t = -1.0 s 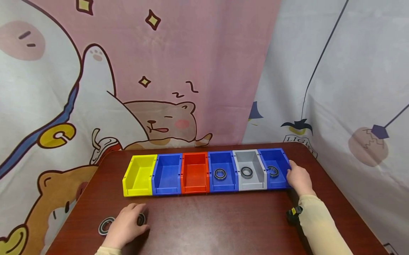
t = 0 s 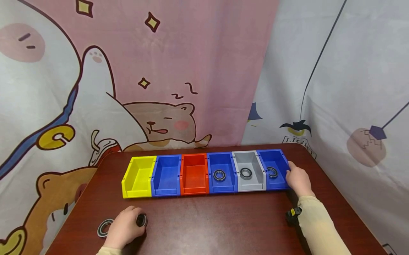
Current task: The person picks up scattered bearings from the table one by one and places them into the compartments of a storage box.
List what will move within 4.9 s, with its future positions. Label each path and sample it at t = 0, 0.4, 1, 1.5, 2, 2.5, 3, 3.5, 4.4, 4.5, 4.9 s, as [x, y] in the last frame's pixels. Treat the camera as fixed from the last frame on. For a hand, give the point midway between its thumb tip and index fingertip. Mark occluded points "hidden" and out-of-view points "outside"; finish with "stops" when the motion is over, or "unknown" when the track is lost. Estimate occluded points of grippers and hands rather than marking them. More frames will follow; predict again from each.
metal ball bearing: [141, 220] [153, 208] [177, 194] [191, 181] [196, 174] [198, 172] hidden hidden hidden hidden [196, 175]
left hand: [145, 223] [158, 209] [183, 194] [196, 182] [200, 173] [201, 175] [201, 175] [202, 177] [205, 176] stops

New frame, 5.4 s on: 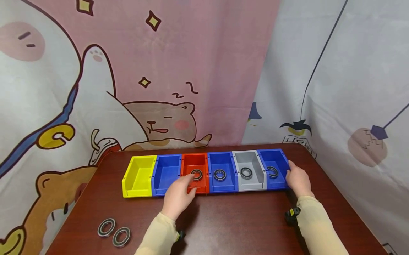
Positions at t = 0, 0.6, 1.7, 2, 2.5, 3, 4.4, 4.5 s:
metal ball bearing: [121, 237] [121, 237] [121, 237] [121, 237] [124, 235] [125, 235] [162, 186] [165, 182]
left hand: [197, 183] [174, 200] [138, 231] [136, 234] [131, 237] [130, 238] [168, 185] [170, 182]

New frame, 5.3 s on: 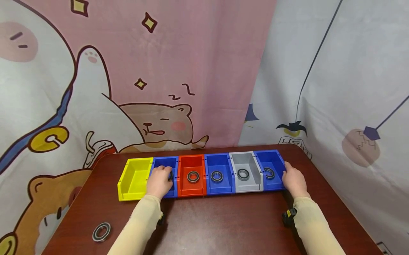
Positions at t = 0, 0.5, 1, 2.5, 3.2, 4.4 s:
left hand: [173, 176] [173, 179] [173, 180] [167, 185] [148, 200] [112, 227]

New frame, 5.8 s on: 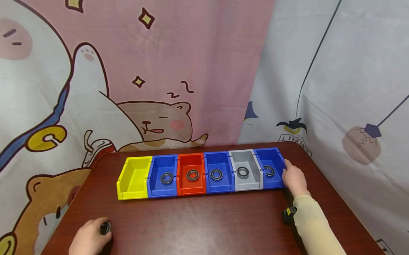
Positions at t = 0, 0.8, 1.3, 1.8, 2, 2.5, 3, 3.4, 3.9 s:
metal ball bearing: [104, 228] [111, 216] [124, 195] [134, 183] [136, 180] [138, 177] stops
left hand: [110, 232] [116, 216] [128, 195] [137, 182] [138, 179] [143, 176] stops

